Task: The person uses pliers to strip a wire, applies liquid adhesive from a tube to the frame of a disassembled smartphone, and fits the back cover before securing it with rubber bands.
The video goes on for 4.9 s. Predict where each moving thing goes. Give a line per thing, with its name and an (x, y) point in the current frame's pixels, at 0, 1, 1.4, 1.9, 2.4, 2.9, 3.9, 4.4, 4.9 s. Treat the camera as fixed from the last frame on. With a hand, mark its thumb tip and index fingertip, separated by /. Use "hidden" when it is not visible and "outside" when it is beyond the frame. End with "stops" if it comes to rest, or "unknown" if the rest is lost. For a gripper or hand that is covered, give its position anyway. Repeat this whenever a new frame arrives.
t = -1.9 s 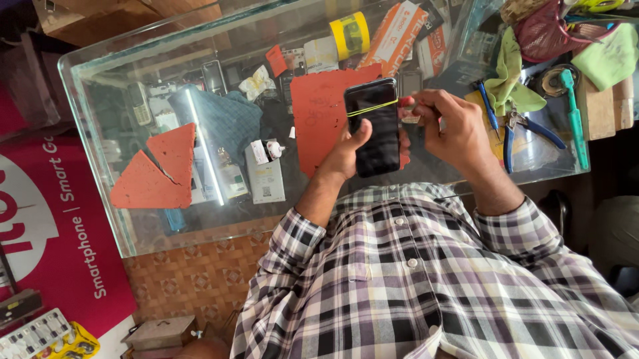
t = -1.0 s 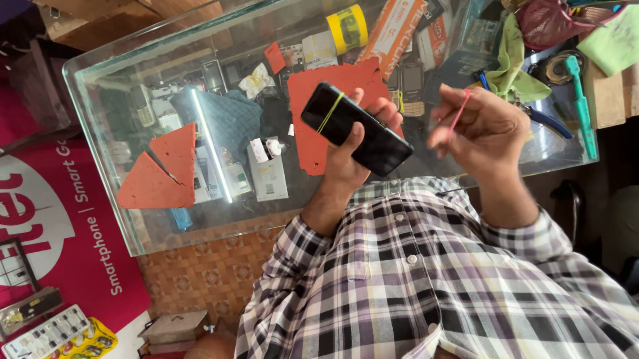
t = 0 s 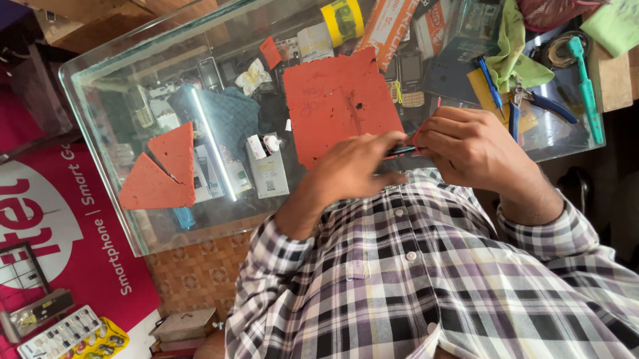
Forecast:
black smartphone: (397, 151) (408, 147) (405, 150) (310, 125) (338, 123) (360, 119) (315, 145) (381, 150) (395, 131)
red rubber band: (411, 146) (432, 147) (405, 150) (298, 97) (334, 100) (359, 106) (312, 130) hidden hidden
yellow rubber band: (398, 92) (398, 92) (398, 92) (399, 96) (399, 99) (399, 103) (419, 116) (398, 143) hidden
left hand: (404, 171)/(402, 140) (384, 136)/(403, 157) (392, 136)/(397, 163) (269, 105)/(320, 93) (342, 113)/(354, 90) (378, 122)/(386, 96) (284, 132)/(336, 118) (367, 128)/(402, 141) (395, 140)/(377, 157)
right hand: (426, 150)/(422, 143) (444, 175)/(447, 95) (413, 152)/(406, 132) (402, 99)/(405, 85) (393, 88)/(395, 81) (395, 82)/(396, 87) (507, 83)/(497, 85) (403, 148)/(395, 132) (404, 147)/(420, 107)

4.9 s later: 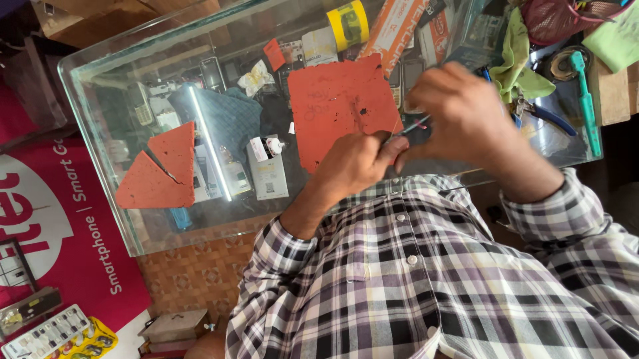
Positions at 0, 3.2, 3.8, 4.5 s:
black smartphone: (401, 135) (211, 102) (218, 99) (218, 99)
disassembled smartphone with exposed battery: hidden hidden (370, 117) (404, 61)
blue phone back cover: hidden hidden (368, 138) (398, 117)
left hand: (400, 143)/(381, 161) (224, 109)/(190, 107) (350, 139)/(320, 101) (368, 137)/(358, 116)

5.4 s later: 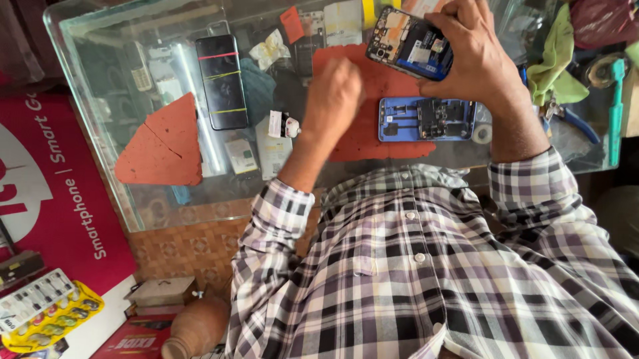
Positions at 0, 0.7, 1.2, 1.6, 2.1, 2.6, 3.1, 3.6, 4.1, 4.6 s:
disassembled smartphone with exposed battery: (411, 44) (331, 83) (364, 88) (370, 93) (383, 98) (403, 94) (389, 101) (396, 97) (399, 96) (390, 98)
blue phone back cover: (426, 120) (426, 120) (444, 119) (474, 104) (488, 99) (505, 97) stops
black motherboard cover: (439, 119) (439, 119) (439, 119) (490, 104) (509, 101) (457, 100) (398, 99) (370, 101) (370, 100) (361, 99)
left hand: (359, 75)/(353, 75) (450, 44)/(456, 27) (362, 119)/(364, 61) (375, 121)/(372, 80) (376, 132)/(360, 83) (392, 126)/(378, 77) (354, 134)/(336, 85) (357, 128)/(346, 78) (359, 125)/(356, 95) (363, 122)/(355, 97)
right hand: (419, 83)/(425, 19) (365, 118)/(363, 67) (447, 146)/(454, 91) (480, 117)/(515, 97) (488, 107)/(523, 99) (459, 92)/(459, 81) (399, 126)/(400, 76) (371, 129)/(368, 89) (371, 121)/(362, 93) (404, 116)/(398, 92)

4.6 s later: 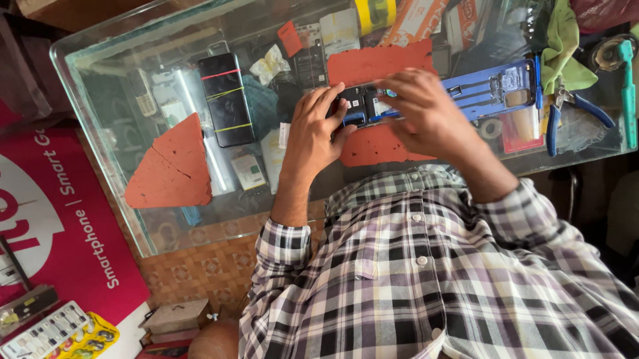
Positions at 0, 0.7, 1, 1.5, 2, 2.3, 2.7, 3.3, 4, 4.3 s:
blue phone back cover: (486, 91) (486, 91) (487, 96) (485, 87) (478, 85) (489, 81) (480, 77) (495, 69) (496, 57) (503, 57)
left hand: (354, 128)/(344, 104) (383, 140)/(374, 91) (434, 150)/(440, 86) (456, 131)/(437, 82) (472, 158)/(446, 111) (468, 154)/(443, 115) (447, 129)/(434, 106) (439, 117)/(433, 100) (434, 119)/(433, 99) (428, 117)/(432, 106)
right hand: (393, 119)/(384, 96) (530, 111)/(537, 108) (533, 107)/(539, 103) (518, 102)/(516, 115) (478, 100)/(497, 95) (493, 100)/(507, 95) (481, 103)/(491, 95) (500, 93)/(507, 87) (525, 66)/(532, 58) (530, 64)/(533, 56)

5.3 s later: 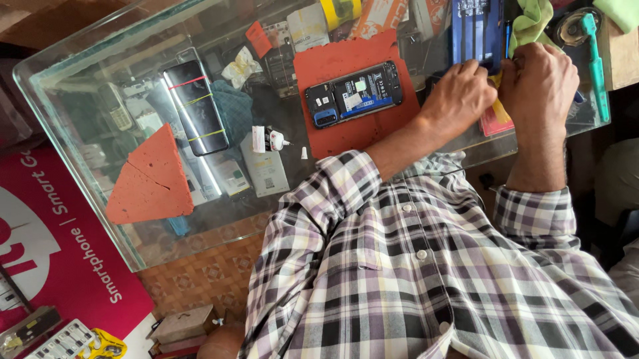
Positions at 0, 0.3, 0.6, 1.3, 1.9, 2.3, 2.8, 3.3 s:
blue precision screwdriver: (507, 42) (507, 42) (507, 42) (530, 63) (555, 61) (533, 59) (474, 80) (306, 142)
left hand: (473, 91)/(472, 93) (460, 75)/(463, 72) (463, 76)/(461, 78) (474, 78)/(469, 84) (462, 74)/(461, 79) (467, 83)/(465, 86) (412, 99)/(404, 92) (340, 128)/(311, 120)
right hand: (513, 67)/(519, 66) (525, 75)/(534, 65) (518, 73)/(523, 67) (544, 84)/(553, 55) (547, 75)/(532, 65) (524, 70)/(515, 65) (455, 77)/(483, 59) (362, 123)/(389, 113)

